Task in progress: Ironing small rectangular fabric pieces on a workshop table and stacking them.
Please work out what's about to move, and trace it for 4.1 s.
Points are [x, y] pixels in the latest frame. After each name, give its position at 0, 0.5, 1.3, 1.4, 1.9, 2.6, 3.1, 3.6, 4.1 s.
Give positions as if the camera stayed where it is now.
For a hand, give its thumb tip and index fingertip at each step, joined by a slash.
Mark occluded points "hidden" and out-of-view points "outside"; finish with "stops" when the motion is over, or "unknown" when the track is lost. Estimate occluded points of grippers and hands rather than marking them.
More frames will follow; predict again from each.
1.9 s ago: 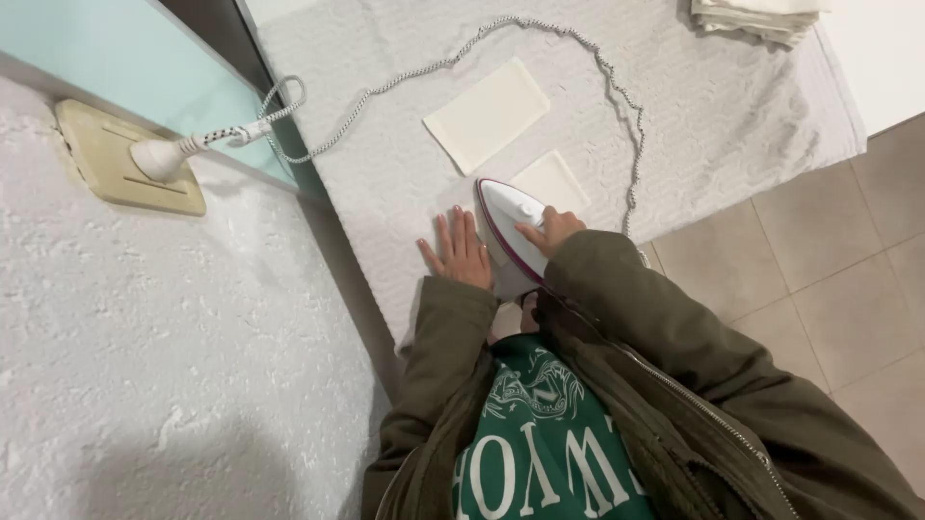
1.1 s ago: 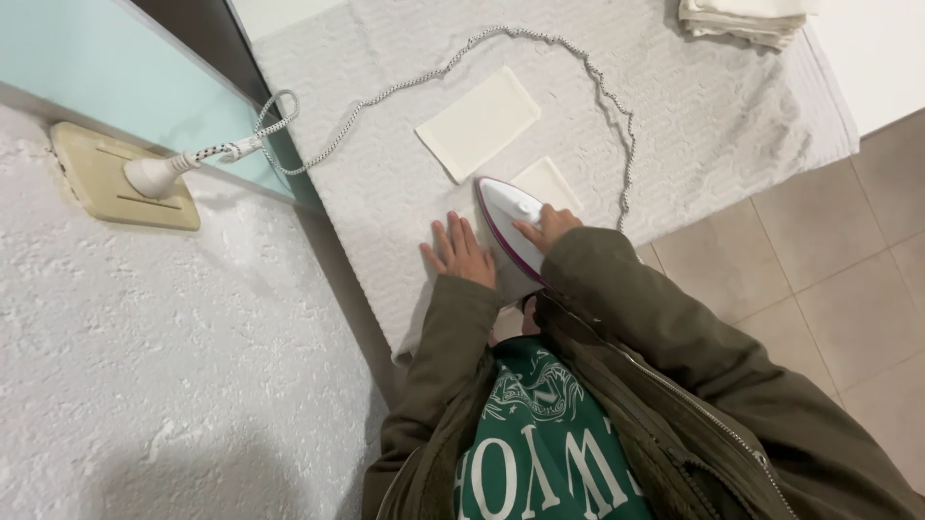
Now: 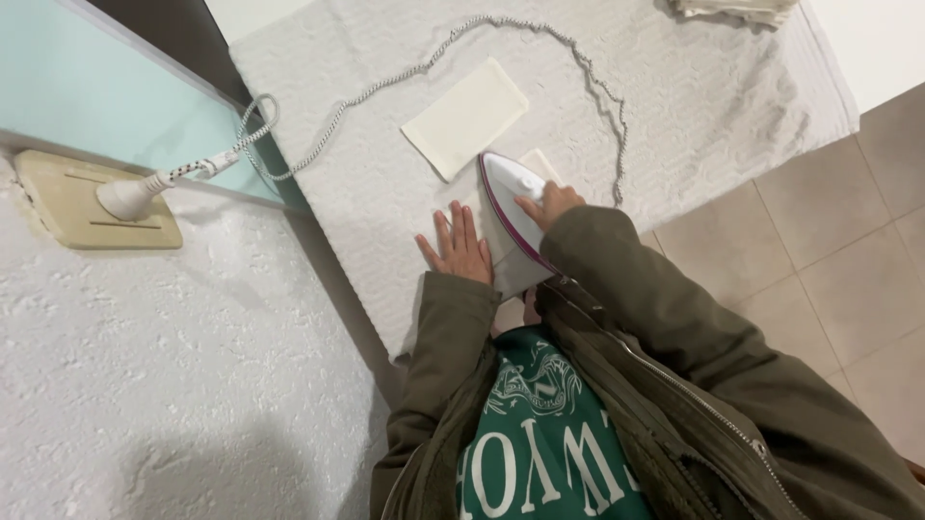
white and purple iron: [517, 202] [524, 206] [532, 204] [527, 198] [539, 202] [544, 190] [559, 196] [613, 171] [656, 163]
cream rectangular fabric piece: [536, 165] [536, 165] [536, 165] [536, 165] [536, 165] [536, 165] [536, 165] [536, 165] [526, 225]
left hand: [482, 242]/[464, 208] [496, 226]/[477, 194] [495, 227]/[479, 193] [496, 230]/[480, 194] [497, 229]/[479, 193] [498, 229]/[477, 194] [498, 226]/[475, 192] [474, 230]/[441, 200] [459, 236]/[451, 226]
right hand: [517, 201]/[546, 207] [521, 207]/[549, 214] [533, 202]/[562, 204] [528, 197]/[557, 202] [537, 198]/[568, 199] [544, 184]/[572, 199] [557, 189]/[587, 197] [616, 160]/[646, 165] [535, 173]/[525, 148]

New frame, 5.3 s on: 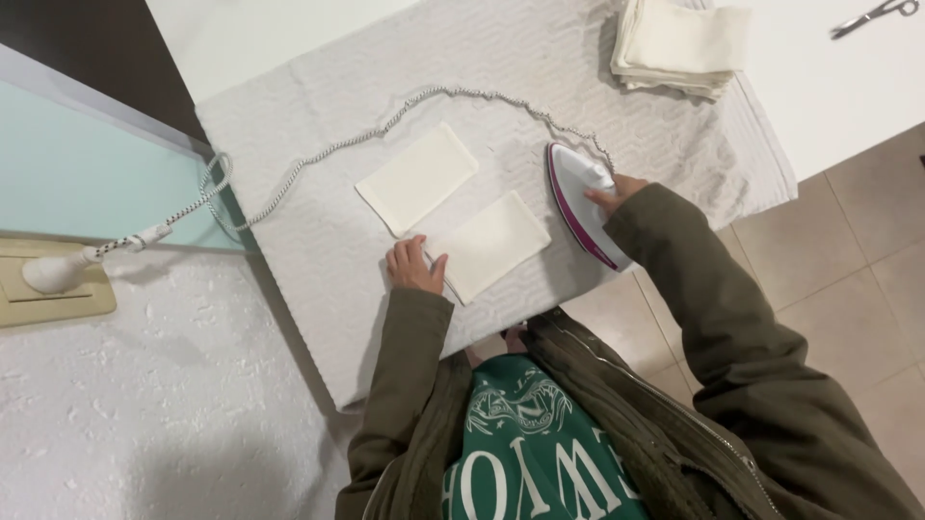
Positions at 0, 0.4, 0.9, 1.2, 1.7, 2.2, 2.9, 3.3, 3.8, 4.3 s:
white and purple iron: [585, 199] [527, 212] [523, 234] [516, 235] [503, 233] [486, 237] [481, 255] [518, 228] [575, 162] [602, 209]
cream rectangular fabric piece: [488, 247] [488, 247] [488, 247] [488, 247] [488, 247] [488, 247] [488, 247] [488, 247] [488, 247] [460, 262]
left hand: [446, 258]/[425, 238] [450, 256]/[423, 237] [449, 255]/[424, 235] [445, 273]/[434, 245] [448, 274]/[443, 267] [439, 277]/[444, 271] [445, 277]/[446, 270] [444, 276]/[445, 267] [446, 252]/[421, 245] [421, 262]/[401, 251]
right hand: [588, 193]/[607, 207] [528, 213]/[557, 218] [521, 232]/[547, 226] [514, 235]/[539, 231] [504, 233]/[525, 232] [484, 241]/[513, 237] [480, 258]/[507, 248] [517, 233]/[542, 236] [573, 162]/[603, 141] [500, 230]/[493, 209]

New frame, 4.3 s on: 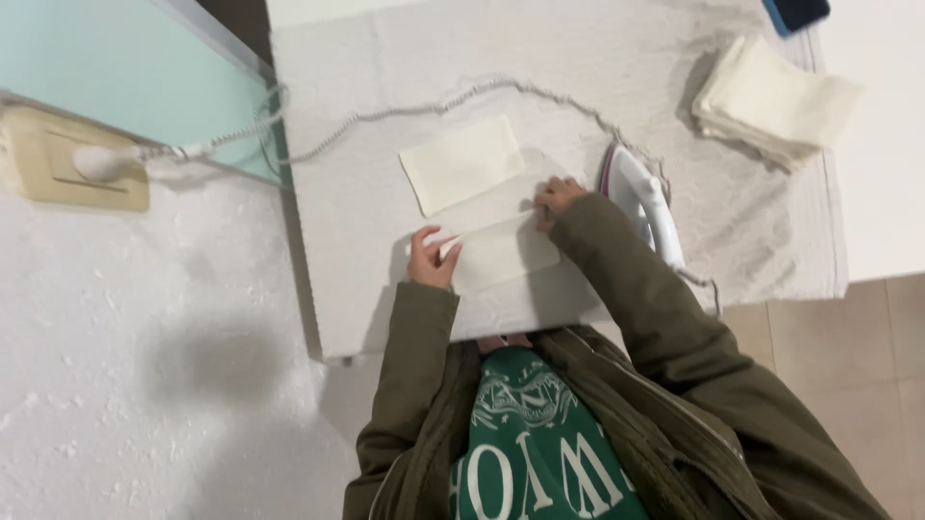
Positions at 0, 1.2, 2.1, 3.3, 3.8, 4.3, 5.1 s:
white and purple iron: [640, 207] [640, 207] [640, 207] [640, 207] [654, 197] [579, 230] [554, 234]
cream rectangular fabric piece: hidden [812, 68] [610, 210] [526, 241] [573, 214] stops
left hand: [459, 245]/[441, 231] [414, 209]/[398, 193] [582, 227]/[544, 151] [498, 234]/[483, 219] [491, 225]/[477, 224] [491, 222]/[483, 224] [495, 226]/[484, 228]
right hand: [541, 229]/[537, 207] [794, 100]/[805, 88] [633, 183]/[631, 172] [544, 239]/[566, 193] [670, 180]/[692, 172] [584, 232]/[606, 238] [556, 237]/[581, 241]

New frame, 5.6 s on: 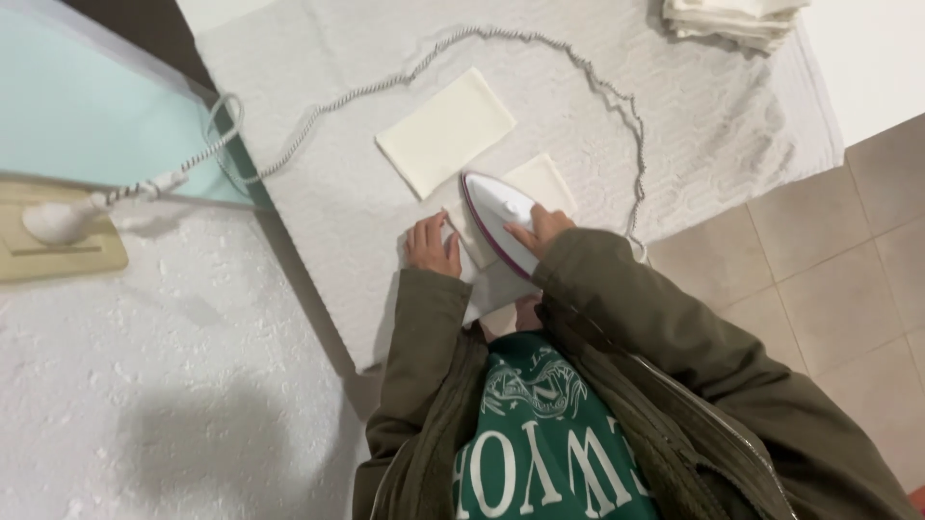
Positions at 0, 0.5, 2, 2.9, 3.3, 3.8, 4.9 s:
white and purple iron: [503, 220] [496, 223] [485, 220] [484, 219] [490, 222] [484, 205] [485, 210]
thin stack of cream fabric pieces: [445, 131] [445, 131] [445, 131] [445, 131] [465, 127] [445, 113] [445, 113]
left hand: [455, 235]/[441, 212] [443, 246]/[440, 224] [464, 248]/[446, 216] [425, 197]/[412, 180] [410, 141]/[394, 131] [439, 225]/[416, 191] [463, 243]/[445, 210]
right hand: [505, 224]/[532, 217] [500, 226]/[526, 218] [492, 221]/[524, 221] [489, 221]/[518, 216] [482, 232]/[512, 230] [482, 220]/[513, 220] [493, 218]/[526, 219]

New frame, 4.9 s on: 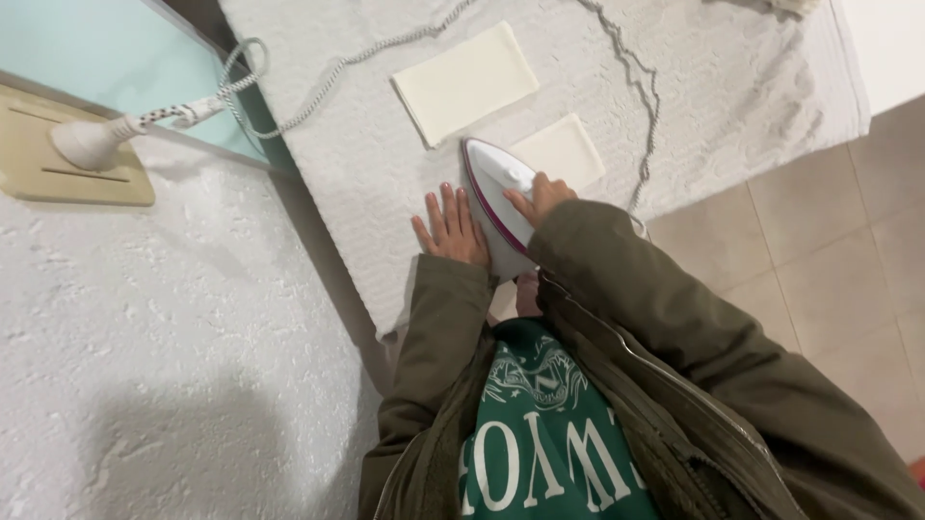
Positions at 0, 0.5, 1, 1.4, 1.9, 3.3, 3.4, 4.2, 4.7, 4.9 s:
white and purple iron: [503, 189] [509, 198] [511, 196] [512, 179] [526, 188] [542, 173] [540, 164] [553, 157] [561, 151] [569, 155]
left hand: [475, 224]/[458, 189] [475, 223]/[458, 189] [475, 223]/[458, 190] [475, 226]/[459, 190] [491, 209]/[471, 174] [501, 201]/[484, 163] stops
right hand: [507, 199]/[541, 202] [508, 198]/[540, 197] [512, 200]/[544, 200] [516, 187]/[549, 190] [525, 187]/[556, 191] [542, 168]/[573, 178] [545, 169]/[573, 179] [557, 157]/[586, 169] [564, 150]/[594, 165] [570, 150]/[599, 168]

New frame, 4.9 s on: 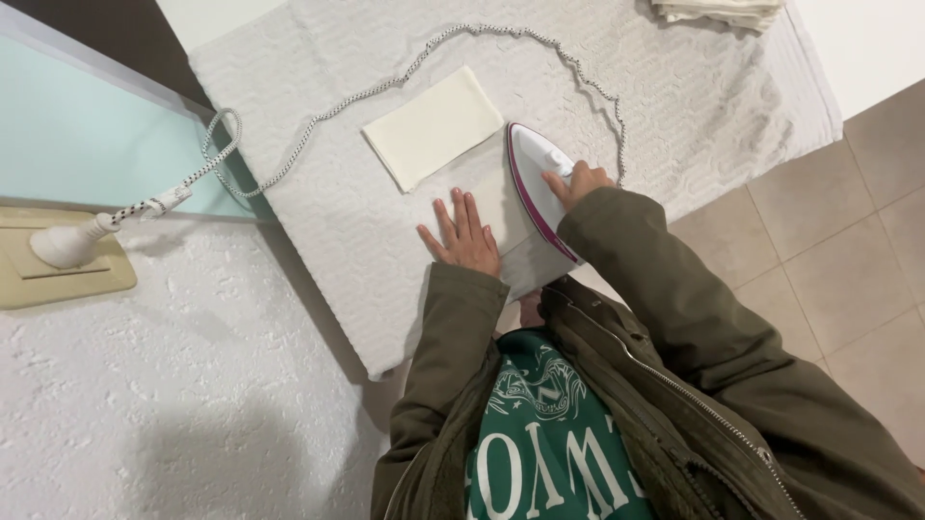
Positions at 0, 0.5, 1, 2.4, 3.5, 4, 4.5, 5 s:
white and purple iron: [543, 181] [553, 178] [557, 177] [476, 210] [484, 225] [490, 212] [550, 182] [605, 161]
left hand: [485, 228]/[465, 194] [484, 227]/[464, 195] [485, 227]/[464, 194] [452, 268]/[432, 238] [458, 263]/[440, 232] [458, 267]/[440, 233] [457, 267]/[442, 233] [460, 225]/[435, 205]
right hand: [542, 177]/[575, 190] [553, 173]/[584, 183] [559, 169]/[590, 178] [474, 216]/[504, 213] [487, 234]/[519, 228] [491, 219]/[523, 214] [550, 178]/[581, 186] [611, 152]/[643, 156]

